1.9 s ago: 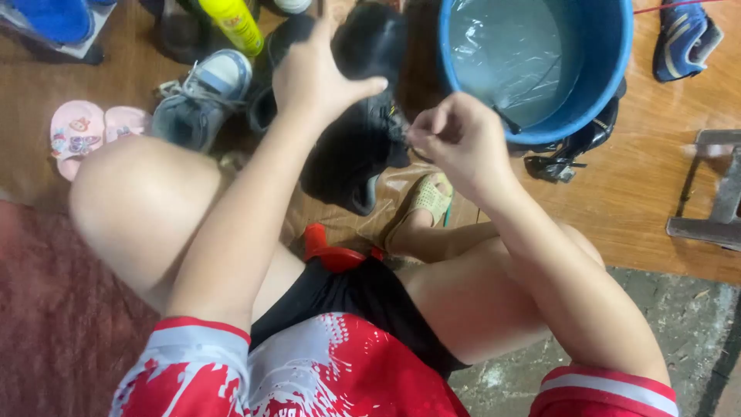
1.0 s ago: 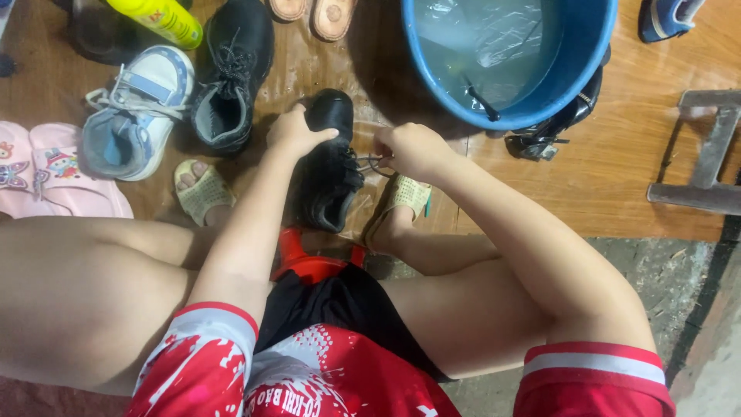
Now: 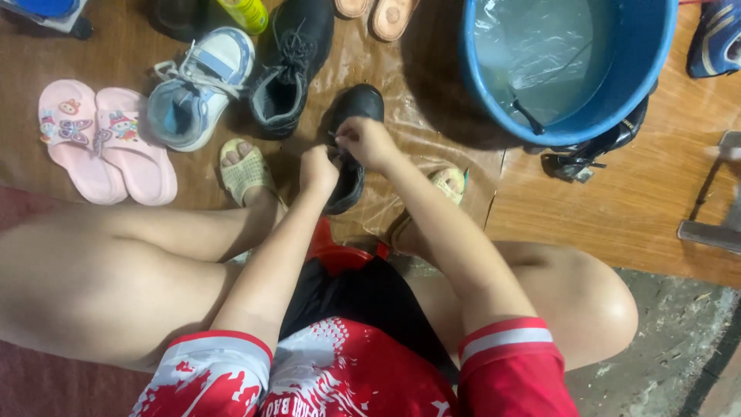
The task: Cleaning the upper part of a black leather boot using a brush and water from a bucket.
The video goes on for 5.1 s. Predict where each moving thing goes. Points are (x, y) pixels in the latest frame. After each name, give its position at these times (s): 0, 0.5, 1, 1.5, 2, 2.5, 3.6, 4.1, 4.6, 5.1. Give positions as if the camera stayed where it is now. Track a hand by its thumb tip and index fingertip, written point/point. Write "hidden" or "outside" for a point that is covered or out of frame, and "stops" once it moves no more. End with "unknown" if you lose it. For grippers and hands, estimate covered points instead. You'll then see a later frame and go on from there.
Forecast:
left hand: (337, 159)/(335, 156) (335, 165)/(338, 161) (337, 162)/(335, 165) (336, 161)/(335, 154) (316, 157)/(318, 159) (278, 123)/(284, 122) (328, 160)/(329, 154) (323, 183)/(321, 183) (265, 171)/(256, 176) (261, 151)/(259, 153)
right hand: (335, 141)/(336, 135) (348, 157)/(345, 154) (351, 158)/(350, 159) (342, 156)/(344, 160) (363, 120)/(371, 119) (368, 176)/(365, 170) (402, 180)/(409, 181) (340, 182)/(339, 159) (389, 165)/(385, 141) (376, 181)/(387, 176)

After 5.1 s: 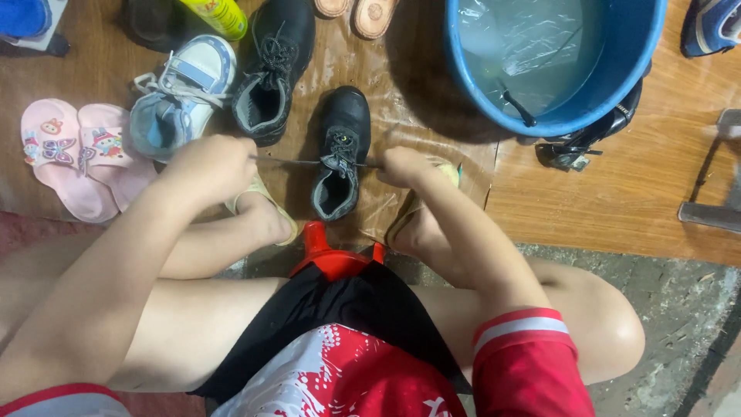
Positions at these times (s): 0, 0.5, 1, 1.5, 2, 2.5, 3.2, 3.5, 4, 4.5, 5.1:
left hand: (252, 160)/(250, 161) (255, 124)/(262, 136) (289, 84)/(286, 105) (271, 74)/(278, 93) (275, 72)/(283, 90) (306, 76)/(305, 96) (294, 77)/(288, 99) (351, 88)/(360, 87) (333, 98)/(342, 125) (329, 103)/(338, 131) (345, 148)/(345, 166)
right hand: (373, 180)/(384, 175) (397, 190)/(405, 192) (384, 163)/(388, 126) (373, 180)/(345, 162) (356, 193)/(344, 179) (424, 145)/(442, 151) (421, 156)/(443, 162) (360, 115)/(373, 121) (359, 85)/(363, 66) (340, 158)/(329, 148) (340, 140)/(330, 130)

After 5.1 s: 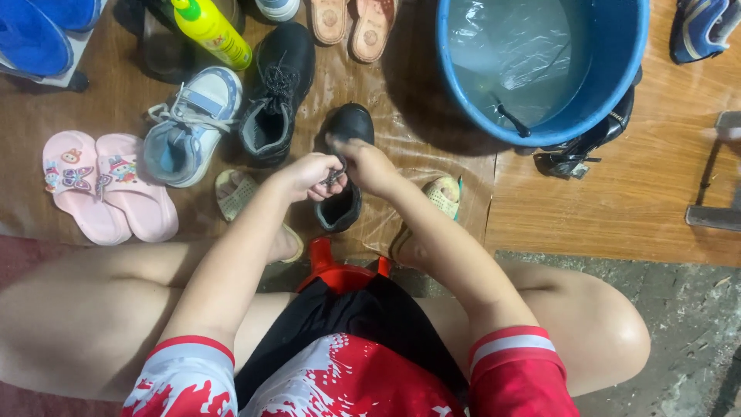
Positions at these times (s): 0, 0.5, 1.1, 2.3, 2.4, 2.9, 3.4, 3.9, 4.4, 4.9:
left hand: (343, 165)/(343, 183) (333, 149)/(330, 163) (292, 169)/(284, 178) (319, 159)/(310, 146) (333, 160)/(332, 162) (335, 188)/(330, 179) (350, 170)/(343, 171) (348, 161)/(345, 169) (321, 175)/(322, 179) (322, 186)/(317, 189)
right hand: (339, 158)/(328, 149) (381, 152)/(386, 159) (436, 164)/(442, 170) (381, 135)/(380, 134) (384, 135)/(382, 132) (389, 127)/(388, 124) (322, 128)/(323, 121) (344, 175)/(344, 162) (377, 173)/(373, 183) (381, 156)/(377, 161)

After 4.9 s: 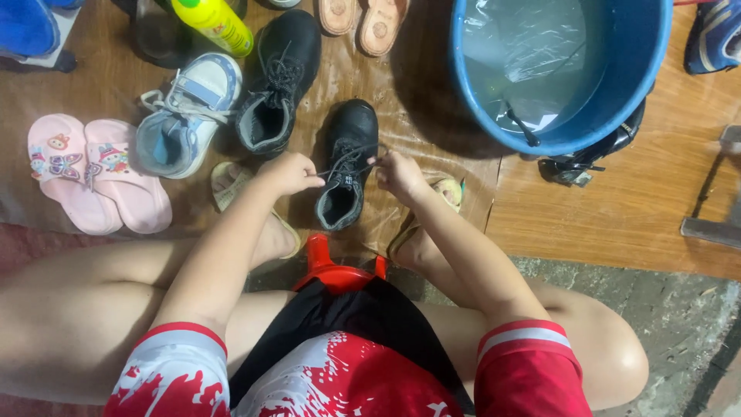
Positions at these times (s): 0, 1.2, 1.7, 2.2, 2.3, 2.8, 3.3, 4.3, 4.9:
left hand: (321, 184)/(316, 187) (359, 158)/(356, 157) (352, 146)/(357, 151) (340, 136)/(343, 138) (336, 126)/(337, 131) (350, 137)/(345, 145) (356, 154)/(357, 163) (351, 160)/(351, 151) (350, 164)/(353, 153)
right hand: (384, 155)/(379, 159) (451, 113)/(456, 106) (360, 166)/(365, 149) (347, 165)/(352, 164) (350, 163)/(355, 165) (348, 170)/(349, 169) (351, 166)/(351, 165) (364, 151)/(358, 166) (360, 157)/(360, 162)

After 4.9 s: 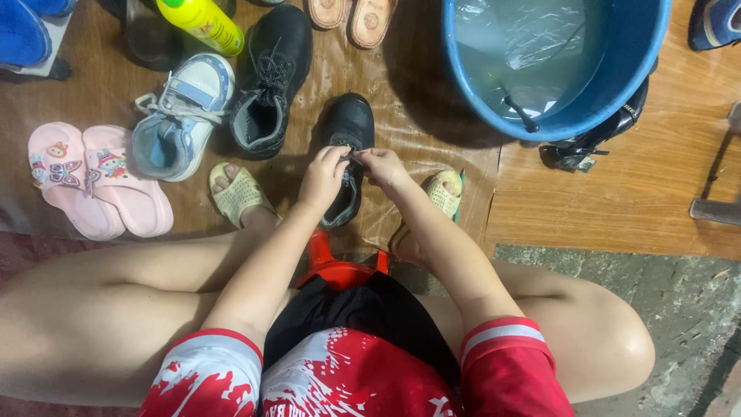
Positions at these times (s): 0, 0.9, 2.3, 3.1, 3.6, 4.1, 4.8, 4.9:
black leather lace-up boot: (346, 159) (344, 156) (343, 157) (344, 158) (345, 158) (362, 145) outside outside
left hand: (346, 160)/(349, 148) (333, 170)/(343, 150) (312, 169)/(321, 170) (325, 172)/(323, 171) (333, 187)/(322, 190) (337, 161)/(323, 151) (371, 302)/(374, 232) (370, 290)/(368, 222)
right hand: (356, 152)/(356, 158) (355, 156)/(357, 160) (371, 164)/(381, 173) (378, 164)/(379, 179) (340, 196)/(364, 192) (379, 152)/(391, 154) outside/(405, 3) outside

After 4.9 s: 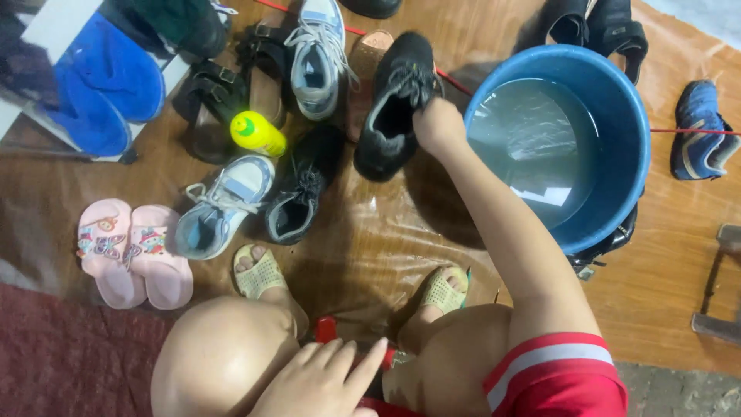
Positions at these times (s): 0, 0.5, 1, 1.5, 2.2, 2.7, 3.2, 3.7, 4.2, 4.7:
black leather lace-up boot: (396, 107) (406, 60) (377, 115) (360, 194) (345, 203) (344, 197) (346, 218) stops
black leather lace-up boot: (303, 185) (303, 185) (303, 185) (303, 185) (303, 185) (303, 185) (303, 185) (301, 180) (291, 198) (388, 257)
left hand: (376, 409)/(379, 342) (361, 356)/(378, 330) (355, 361)/(373, 341) (352, 379)/(372, 352) (366, 405)/(374, 357) (352, 402)/(371, 369) (279, 211)/(261, 189) (282, 200)/(292, 179) (282, 221)/(297, 209) (364, 331)/(384, 309)
right hand: (424, 113)/(424, 118) (438, 85)/(444, 88) (409, 149)/(413, 152) (387, 211)/(390, 215) (364, 221)/(366, 218) (356, 220)/(364, 219) (374, 211)/(384, 201) (387, 203)/(393, 188) (376, 218)/(365, 207) (453, 314)/(457, 313)

